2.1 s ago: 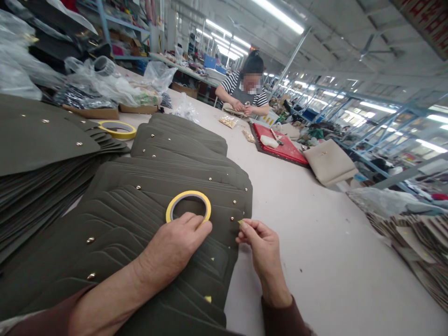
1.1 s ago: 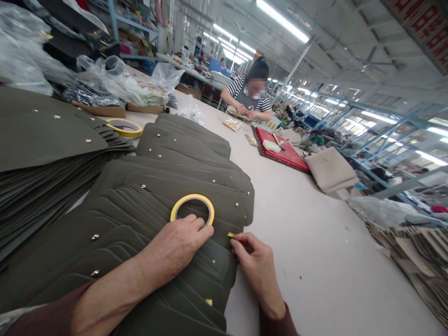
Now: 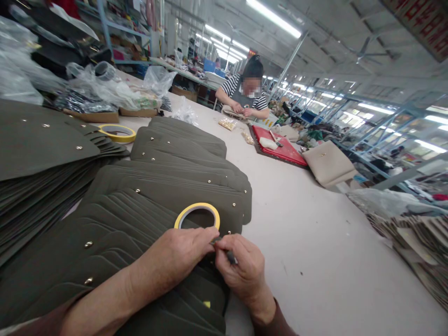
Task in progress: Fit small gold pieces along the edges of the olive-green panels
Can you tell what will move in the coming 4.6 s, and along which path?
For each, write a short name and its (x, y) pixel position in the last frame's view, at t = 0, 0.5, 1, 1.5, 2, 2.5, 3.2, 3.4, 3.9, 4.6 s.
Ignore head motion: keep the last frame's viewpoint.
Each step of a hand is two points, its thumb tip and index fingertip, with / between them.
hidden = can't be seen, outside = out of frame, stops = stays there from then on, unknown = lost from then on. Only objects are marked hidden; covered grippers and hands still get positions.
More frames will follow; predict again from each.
yellow tape roll: (197, 221) (192, 217) (191, 216) (192, 214) (193, 219) (195, 222) (189, 209) (189, 214) (190, 213) (194, 212)
left hand: (211, 244)/(215, 245) (205, 243)/(206, 251) (201, 240)/(202, 245) (201, 238)/(203, 243) (208, 243)/(216, 237) (210, 244)/(216, 238) (199, 233)/(202, 236) (199, 239)/(201, 243) (198, 239)/(200, 244) (202, 237)/(208, 241)
right hand: (224, 246)/(215, 252) (235, 230)/(236, 233) (229, 232)/(229, 237) (232, 234)/(228, 237) (227, 237)/(227, 245) (221, 245)/(213, 250) (239, 225)/(238, 227) (233, 230)/(234, 236) (231, 234)/(233, 232) (227, 238)/(228, 249)

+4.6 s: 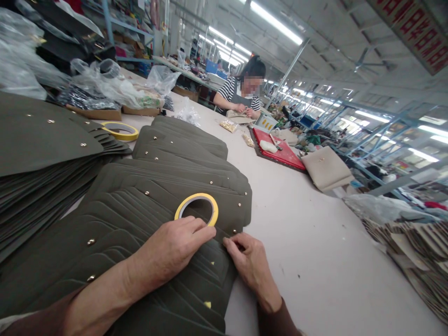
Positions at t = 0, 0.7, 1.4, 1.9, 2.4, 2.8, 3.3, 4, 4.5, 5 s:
yellow tape roll: (196, 213) (196, 222) (211, 211) (210, 216) (211, 219) (209, 218) (208, 220) (208, 216) (205, 216) (203, 216)
small dark snips: hidden (230, 256) hidden hidden hidden hidden hidden (233, 238) hidden hidden
left hand: (204, 238)/(209, 242) (213, 245)/(211, 252) (218, 238)/(218, 241) (217, 243)/(215, 246) (214, 243)/(216, 248) (214, 242)/(214, 247) (214, 242)/(216, 249) (222, 235)/(234, 218) unknown
right hand: (228, 240)/(228, 251) (226, 248)/(218, 254) (240, 231)/(239, 237) (235, 239)/(233, 244) (235, 238)/(232, 244) (237, 238)/(242, 239) (234, 237)/(230, 240) (232, 239)/(227, 232) unknown

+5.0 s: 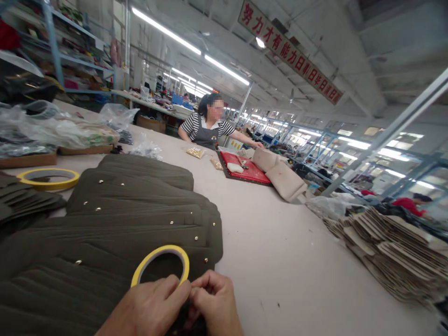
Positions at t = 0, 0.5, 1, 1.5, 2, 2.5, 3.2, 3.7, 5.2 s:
yellow tape roll: (160, 272) (151, 265) (154, 255) (159, 259) (156, 260) (156, 262) (156, 261) (153, 262) hidden
left hand: (177, 304)/(186, 318) (160, 289)/(170, 293) (166, 288)/(174, 286) (171, 292)/(177, 288) (169, 289)/(173, 294) (172, 288)/(173, 294) (172, 286)/(173, 292) (165, 285)/(170, 290) unknown
right hand: (189, 290)/(192, 293) (211, 266)/(213, 271) (213, 263)/(213, 269) (209, 267)/(209, 273) (195, 280)/(193, 287) (191, 279)/(186, 285) (191, 275)/(194, 266) (190, 278)/(186, 279) unknown

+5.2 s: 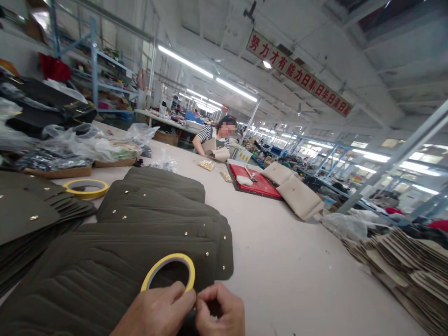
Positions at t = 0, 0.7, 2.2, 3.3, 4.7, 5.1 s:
yellow tape roll: hidden (175, 270) (170, 263) (169, 270) hidden (164, 261)

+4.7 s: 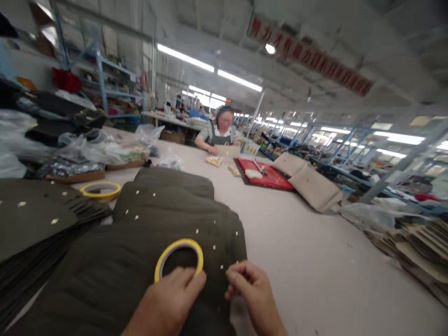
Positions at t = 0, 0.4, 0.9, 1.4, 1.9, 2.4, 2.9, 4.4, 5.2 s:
yellow tape roll: hidden (177, 262) (176, 262) (174, 266) (172, 250) (168, 257) (175, 262) (175, 255) (171, 275)
small piece of yellow tape: hidden (221, 273) (220, 273) (220, 273) (207, 323) stops
small piece of yellow tape: hidden hidden hidden hidden hidden hidden hidden (222, 266) (208, 290)
right hand: (225, 271)/(229, 279) (224, 273)/(226, 279) (221, 271)/(222, 276) (224, 275)/(222, 281) (224, 277)/(225, 277) (216, 264)/(225, 249) (228, 260)/(230, 249) (220, 272)/(222, 279) (213, 294)/(210, 300)

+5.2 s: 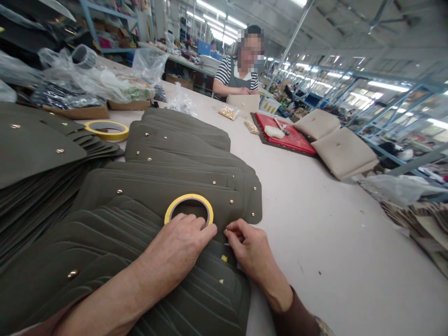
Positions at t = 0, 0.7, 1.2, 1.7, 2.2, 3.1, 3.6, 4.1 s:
right hand: (229, 235)/(226, 238) (237, 235)/(238, 234) (229, 231)/(226, 235) unknown

